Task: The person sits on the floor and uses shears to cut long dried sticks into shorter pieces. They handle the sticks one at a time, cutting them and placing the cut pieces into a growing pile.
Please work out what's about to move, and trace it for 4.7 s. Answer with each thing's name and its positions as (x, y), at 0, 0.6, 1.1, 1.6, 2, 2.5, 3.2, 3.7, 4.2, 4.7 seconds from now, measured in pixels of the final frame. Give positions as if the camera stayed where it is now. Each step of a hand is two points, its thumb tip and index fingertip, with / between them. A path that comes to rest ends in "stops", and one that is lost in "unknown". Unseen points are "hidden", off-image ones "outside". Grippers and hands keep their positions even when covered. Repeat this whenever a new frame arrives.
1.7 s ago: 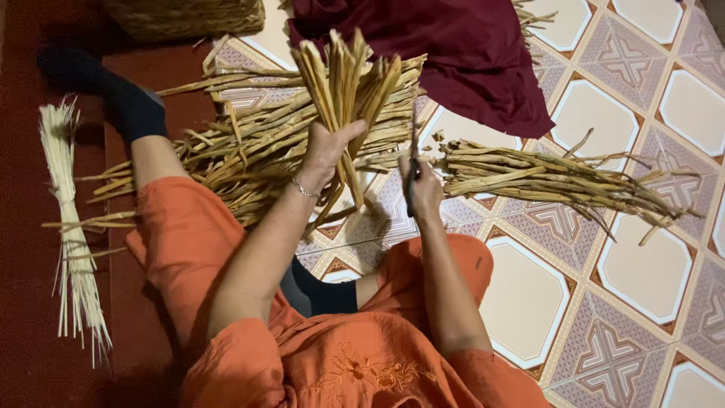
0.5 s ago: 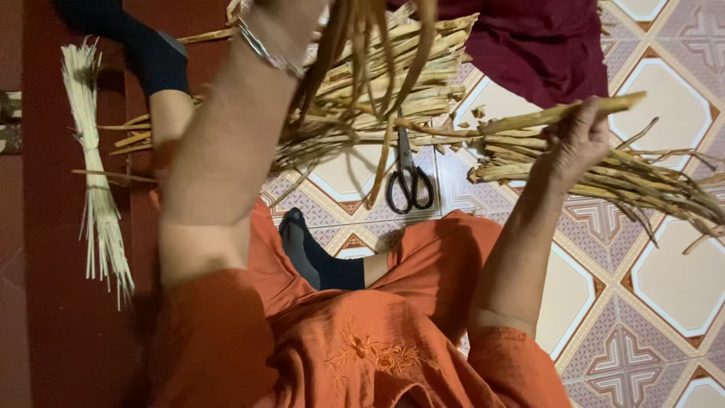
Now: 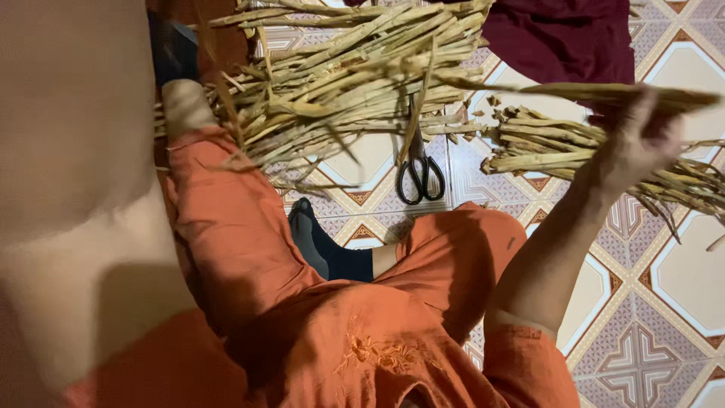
bunch of dried stalks: hidden (302, 91) (309, 137) stops
flat dried stalk: (589, 93) (606, 79) (538, 92) (445, 79) (418, 97) (399, 96) (398, 113) (391, 108) (413, 121) (442, 121)
right hand: (662, 105)/(659, 101) (649, 124)/(668, 116) (581, 101)/(555, 124) (470, 94)/(540, 55) (449, 113)/(463, 83) (431, 123)/(428, 124) (422, 126)/(416, 125) (417, 125)/(414, 115) (433, 115)/(433, 113) (452, 115)/(452, 112)

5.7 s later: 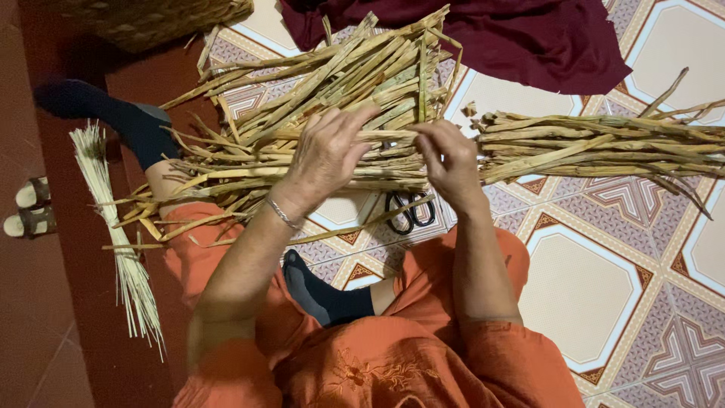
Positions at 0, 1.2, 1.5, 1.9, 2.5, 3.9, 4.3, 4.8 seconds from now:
flat dried stalk: (383, 135) (376, 137) (388, 149) (400, 147) (402, 146) (356, 134) (314, 144) hidden
flat dried stalk: hidden hidden hidden hidden hidden (371, 166) (381, 148) (370, 147)
left hand: (366, 146)/(372, 112) (360, 128)/(359, 120) (378, 154)/(373, 160) (396, 154)/(401, 133) (402, 145)/(402, 143) (360, 165)/(362, 163) (361, 157)/(361, 145) (352, 156)/(350, 136)
right hand: (417, 133)/(408, 126) (401, 148)/(400, 141) (409, 137)/(410, 142) (417, 135)/(416, 136) (408, 140)/(410, 140) (432, 139)/(431, 135) (432, 122)/(430, 115) (406, 138)/(408, 135)

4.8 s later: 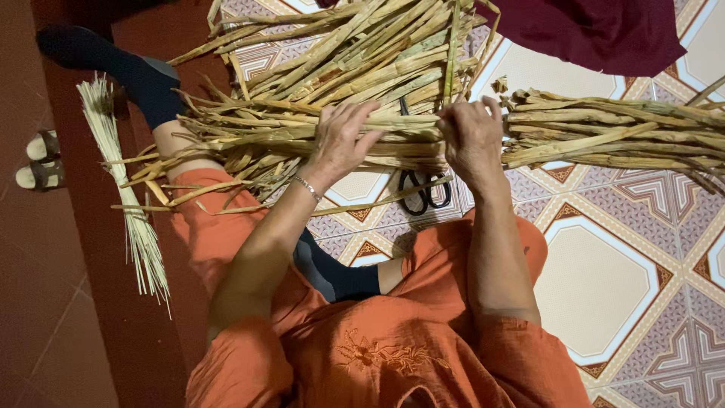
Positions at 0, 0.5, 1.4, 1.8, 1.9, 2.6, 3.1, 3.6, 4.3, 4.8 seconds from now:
flat dried stalk: (399, 122) (389, 118) (414, 135) (414, 120) (420, 130) (422, 130) (428, 115) (453, 112) (447, 116) (394, 122)
left hand: (379, 131)/(379, 108) (355, 111)/(364, 105) (381, 129)/(388, 128) (414, 125)/(412, 122) (408, 122)/(412, 124) (437, 120)/(429, 122) (420, 130)/(417, 132) (441, 126)/(455, 106) (439, 119)/(434, 115) (366, 126)/(356, 130)
right hand: (439, 115)/(441, 113) (424, 127)/(421, 125) (437, 128)/(434, 125) (439, 133)/(434, 128) (437, 139)/(431, 136) (431, 133)/(428, 130) (444, 121)/(449, 128) (467, 115)/(466, 111) (454, 119)/(454, 122) (466, 115)/(468, 118)

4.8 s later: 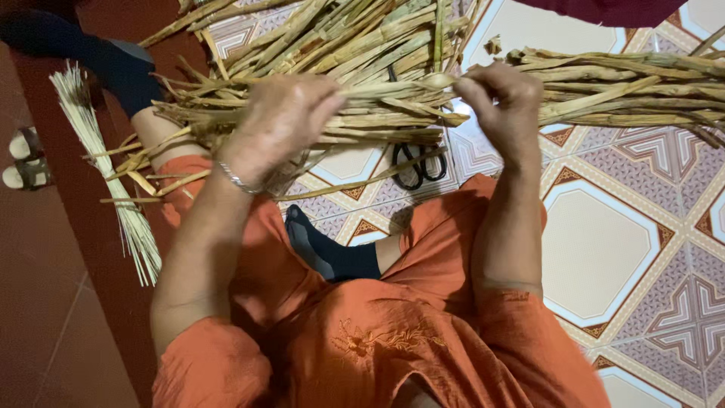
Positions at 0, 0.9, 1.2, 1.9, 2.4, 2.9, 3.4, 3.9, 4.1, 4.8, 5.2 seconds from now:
flat dried stalk: hidden (356, 133) (362, 123) (356, 102) (368, 102) (373, 96) (385, 112) (382, 104) (385, 115) (400, 125) (399, 121)
left hand: (348, 96)/(338, 101) (317, 119)/(324, 116) (328, 122)/(330, 115) (320, 107)/(319, 79) (330, 98)/(330, 86) (361, 104)/(354, 102) (362, 117)/(367, 114) (368, 110)/(365, 99) (370, 119)/(372, 113) (405, 132)/(406, 113) (400, 115)/(403, 113)
right hand: (460, 77)/(462, 80) (418, 141)/(418, 127) (411, 116)/(414, 107) (398, 110)/(399, 97) (409, 106)/(409, 98) (409, 111)/(404, 97) (422, 112)/(417, 110) (407, 111)/(403, 109) (411, 116)/(408, 120) (410, 119)/(414, 114) (408, 118)/(408, 115)

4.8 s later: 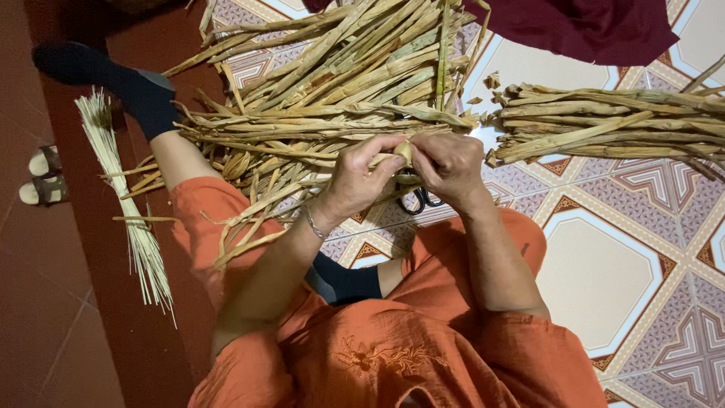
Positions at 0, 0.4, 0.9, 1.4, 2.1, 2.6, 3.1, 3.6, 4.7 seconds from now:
bunch of dried stalks: (317, 134) (317, 134) (317, 134) (324, 151) (343, 166) (345, 167) (384, 158) (393, 156) (414, 164)
flat dried stalk: (398, 151) (397, 147) (342, 138) (357, 151) hidden hidden hidden hidden hidden
left hand: (403, 157)/(403, 140) (398, 142)/(401, 140) (297, 149)/(291, 138) (378, 143)/(371, 104) (370, 201)/(369, 151) (354, 184)/(359, 155) (386, 183)/(382, 149) (392, 146)/(394, 141) (401, 151)/(406, 139)
right hand: (407, 145)/(411, 141) (406, 144)/(405, 142) (407, 142)/(414, 131) (366, 199)/(372, 196) (372, 204)/(373, 195) (369, 193)/(374, 187) (429, 137)/(421, 126) (431, 137)/(427, 128) (425, 138)/(415, 119)

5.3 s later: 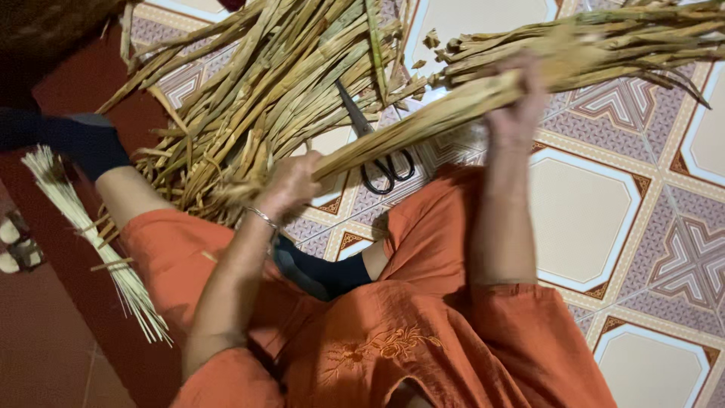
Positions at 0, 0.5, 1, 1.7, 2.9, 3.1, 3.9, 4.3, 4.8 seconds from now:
bunch of dried stalks: (419, 125) (596, 49) (615, 42) (578, 64) (598, 53) stops
left hand: (322, 187)/(321, 167) (290, 172)/(280, 166) (276, 177)/(275, 173) (283, 176)/(280, 174) stops
right hand: (532, 56)/(525, 56) (703, 44)/(702, 46) (615, 30)/(602, 34) (522, 82)/(502, 50) (636, 81)/(676, 67) (636, 76)/(671, 64) (654, 62)/(674, 57) (640, 75)/(628, 78) outside

